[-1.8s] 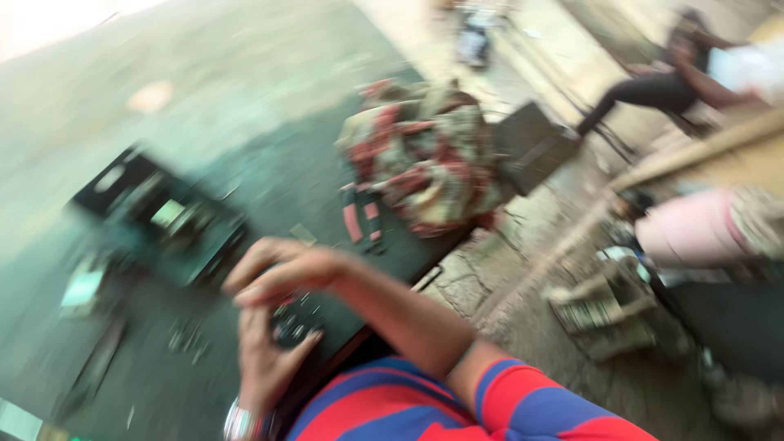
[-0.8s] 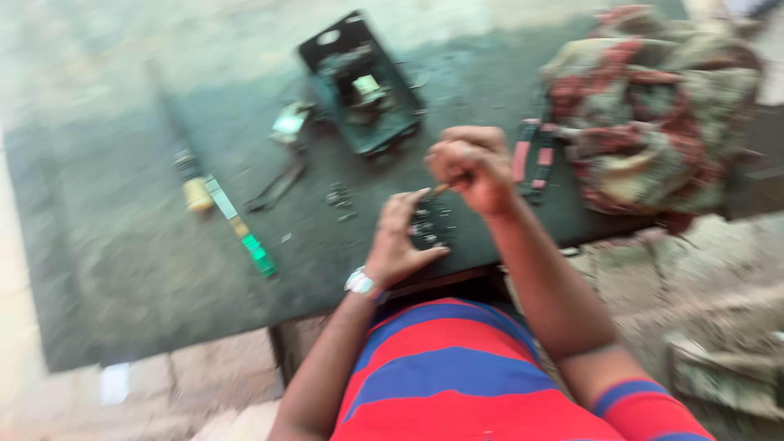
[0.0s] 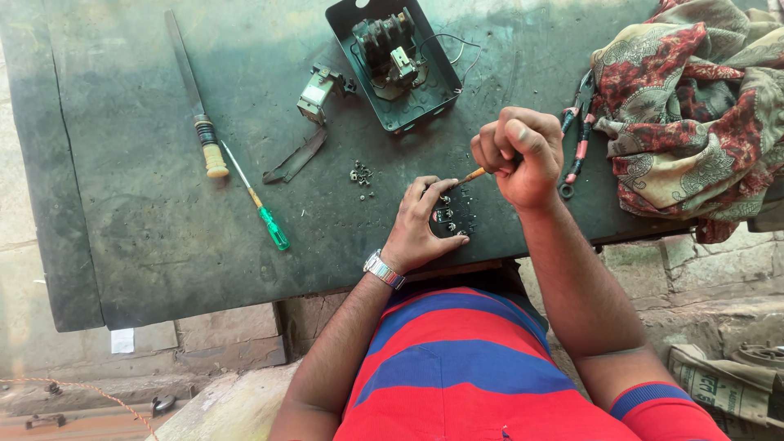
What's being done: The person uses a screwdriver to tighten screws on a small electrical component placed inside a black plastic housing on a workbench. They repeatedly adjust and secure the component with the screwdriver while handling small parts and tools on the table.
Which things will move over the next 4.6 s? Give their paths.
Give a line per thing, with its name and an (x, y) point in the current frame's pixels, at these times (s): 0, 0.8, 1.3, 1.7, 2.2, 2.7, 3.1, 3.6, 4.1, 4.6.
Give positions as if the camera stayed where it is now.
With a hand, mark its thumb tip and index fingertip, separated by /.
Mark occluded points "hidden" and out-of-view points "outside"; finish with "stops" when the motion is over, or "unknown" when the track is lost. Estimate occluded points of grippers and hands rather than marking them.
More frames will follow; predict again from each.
green-handled screwdriver: (484, 170) (491, 189) (564, 125) (529, 113) (534, 100) stops
dark relay block with screw terminals: (450, 213) (450, 217) (452, 214) (482, 239) (535, 266) (351, 235) (355, 231) (415, 212) (438, 195) (377, 229)
black housing with contactor inside: (393, 61) (393, 61) (393, 61) (393, 61) (393, 61) (393, 61) (447, 76) (506, 199) (508, 204) (512, 175)
left hand: (464, 241)/(453, 182) (466, 246)/(454, 183) (454, 242)/(445, 187) (485, 282)/(473, 195) (533, 311)/(505, 214) (375, 265)/(319, 212) (371, 270)/(330, 200) (426, 250)/(402, 179) (444, 232)/(429, 161) (397, 250)/(359, 198)
right hand: (517, 125)/(518, 158) (502, 123)/(499, 146) (566, 149)/(563, 132) (531, 169)/(517, 155) (512, 163)/(503, 151) (398, 122)/(403, 88) (453, 151)/(462, 143) (533, 269)/(537, 262) (525, 267)/(532, 242) (514, 233)/(522, 227)

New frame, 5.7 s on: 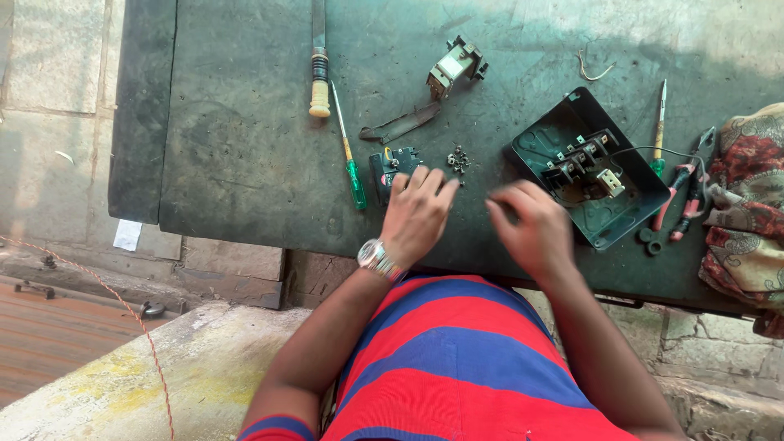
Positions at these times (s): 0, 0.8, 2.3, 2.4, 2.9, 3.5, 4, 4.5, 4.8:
small metal screw: hidden hidden (492, 185) (488, 186) (489, 200) (497, 204) (503, 210) (491, 202) (499, 187)
left hand: (447, 201)/(456, 182) (425, 188)/(423, 183) (454, 205)/(450, 202) (452, 204)/(452, 201) (457, 199)/(459, 189) (457, 200)/(461, 182) (500, 212)/(501, 205) (485, 201)/(488, 193) (496, 188)/(498, 182)
right hand: (490, 205)/(495, 199) (450, 139)/(446, 134) (492, 182)/(493, 177) (489, 188)/(491, 183) (491, 198)/(486, 186) (501, 207)/(497, 194) (502, 216)/(506, 206) (610, 212)/(639, 204) (611, 211)/(652, 181)

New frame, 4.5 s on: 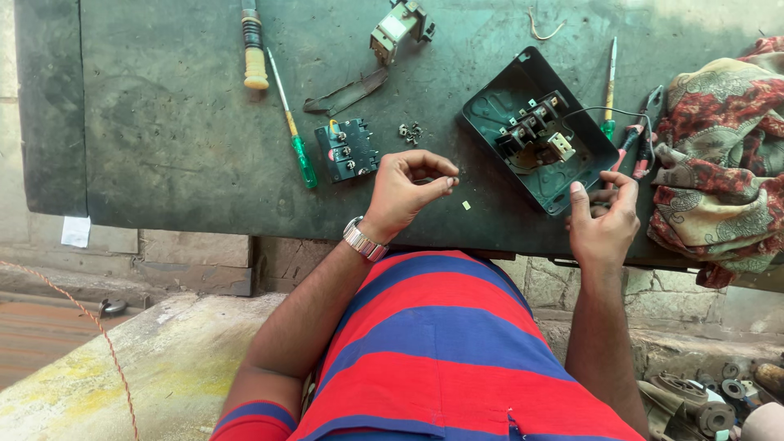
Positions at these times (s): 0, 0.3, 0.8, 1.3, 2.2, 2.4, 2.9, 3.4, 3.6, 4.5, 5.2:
green-handled screwdriver: (610, 98) (610, 98) (610, 98) (610, 98) (610, 98) (610, 98) (610, 98) (619, 103) (619, 104) (609, 107) (645, 142)
black housing with contactor inside: (541, 130) (540, 131) (538, 185) (536, 182) (536, 180) (536, 181) (532, 182) (532, 184) (532, 183) (527, 185) (520, 181)
small metal screw: (456, 180) (463, 164) hidden hidden hidden hidden hidden hidden hidden hidden hidden
left hand: (449, 179)/(453, 171) (460, 165)/(461, 159) (499, 158)/(506, 156) (504, 158)/(510, 151) (506, 157)/(505, 150) (504, 157)/(507, 150) (503, 156)/(508, 146) (503, 163)/(507, 162) (503, 164)/(505, 164) (501, 162)/(509, 148) (483, 161)/(488, 150)
right hand: (574, 183)/(602, 173) (575, 182)/(613, 149) (587, 212)/(614, 172) (585, 208)/(613, 168) (628, 179)/(633, 164) (619, 150)/(630, 138) (605, 146)/(624, 138) (619, 146)/(634, 137) (619, 147)/(635, 139) (624, 142)/(638, 135) outside/(775, 131)

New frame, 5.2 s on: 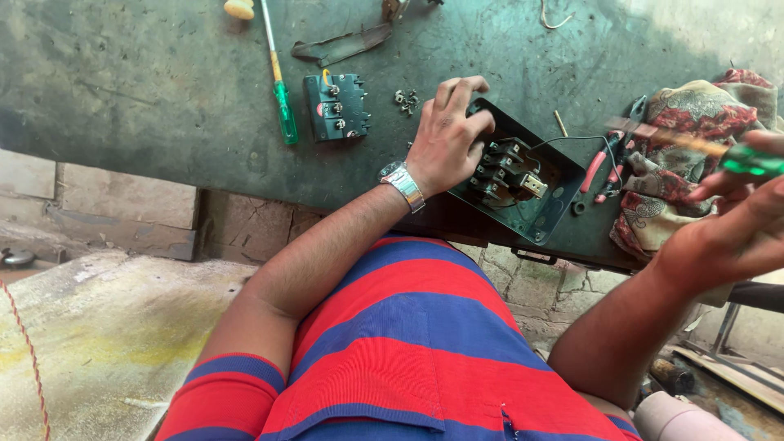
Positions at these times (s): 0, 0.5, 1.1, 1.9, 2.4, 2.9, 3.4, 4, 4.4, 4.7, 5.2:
green-handled screwdriver: (704, 147) (579, 139) (565, 137) (555, 138) (544, 138) (527, 129) (538, 130) (551, 130) (558, 129) (559, 123) (552, 126)
small metal nut: hidden (399, 141) (399, 141) (399, 141) (399, 141) (399, 141) (399, 141) (410, 145) (416, 147) (429, 149) (466, 151)
left hand: (474, 147)/(482, 136) (475, 126)/(481, 118) (473, 158)/(493, 117) (468, 162)/(494, 122) (469, 163)/(495, 125) (465, 164)/(497, 121) (390, 104)/(393, 81) (399, 143)/(398, 144) (412, 151)/(414, 142) (426, 155)/(426, 147) (454, 150)/(461, 146)
right hand: (781, 181)/(755, 158) (594, 148)/(685, 126) (582, 144)/(643, 120) (571, 144)/(622, 119) (558, 149)/(601, 119) (579, 163)/(580, 109) (588, 130)/(601, 85) (607, 126)/(610, 89) (608, 125)/(618, 97) (617, 127)/(630, 81) (597, 122)/(614, 86)

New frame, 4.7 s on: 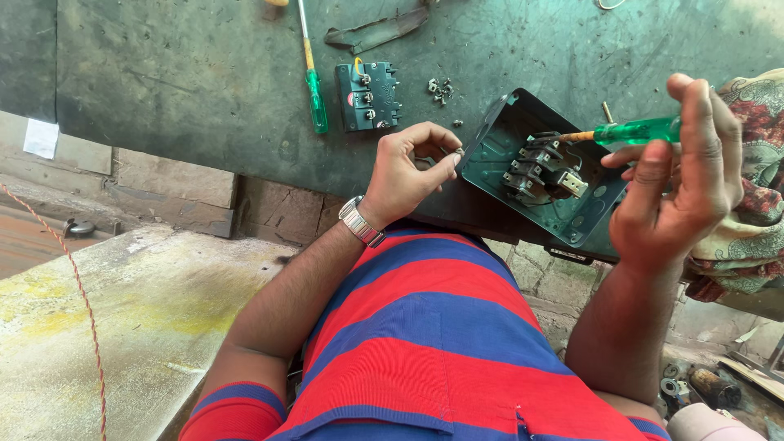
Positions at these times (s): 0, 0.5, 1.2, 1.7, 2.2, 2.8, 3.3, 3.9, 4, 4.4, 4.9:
green-handled screwdriver: (599, 135) (591, 137) (586, 136) (583, 131) (588, 134) (582, 134) (575, 135) (569, 135) (569, 135) (565, 136) (559, 135)
small metal nut: (459, 152) (498, 156) hidden hidden hidden hidden hidden hidden hidden hidden hidden
left hand: (456, 158)/(457, 149) (485, 154)/(493, 150) (504, 107)/(505, 113) (509, 130)/(495, 135) (509, 134)/(512, 131) (505, 134)/(515, 140) (501, 136)/(511, 138) (508, 134)/(513, 138) (505, 136)/(510, 138) (508, 130)/(516, 121) (507, 134)/(514, 124)
right hand: (664, 142)/(683, 93) (641, 135)/(664, 97) (611, 126)/(646, 93) (601, 120)/(633, 94) (608, 121)/(638, 99) (603, 122)/(634, 93) (597, 122)/(627, 95) (593, 123)/(621, 95) (593, 124)/(621, 97) (592, 126)/(619, 102) (585, 123)/(614, 92)

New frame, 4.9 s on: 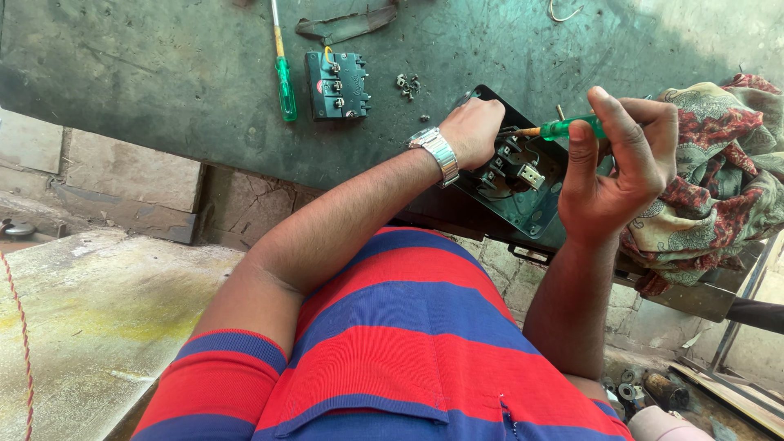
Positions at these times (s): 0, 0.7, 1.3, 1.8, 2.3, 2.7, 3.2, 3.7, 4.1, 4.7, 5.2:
green-handled screwdriver: (546, 130) (545, 129) (545, 124) (539, 124) (536, 122) (539, 124) (546, 125) (554, 119) (562, 133) (554, 131) (546, 134)
left hand: (482, 136)/(488, 128) (486, 134)/(491, 123) (489, 135)/(493, 119) (493, 134)/(496, 128) (494, 134)/(498, 125) (492, 136)/(499, 125) (494, 134)/(500, 126) (490, 138)/(500, 127) (494, 133)/(501, 125) (493, 138)/(503, 127) (493, 137)/(506, 120)
right hand: (572, 119)/(596, 91) (570, 118)/(593, 90) (554, 113)/(587, 90) (552, 112)/(584, 85) (542, 122)/(597, 81) (552, 119)/(603, 82) (555, 119)/(618, 75) (563, 134)/(642, 97) (573, 140)/(667, 111) (562, 139)/(643, 99) (552, 128)/(622, 101)

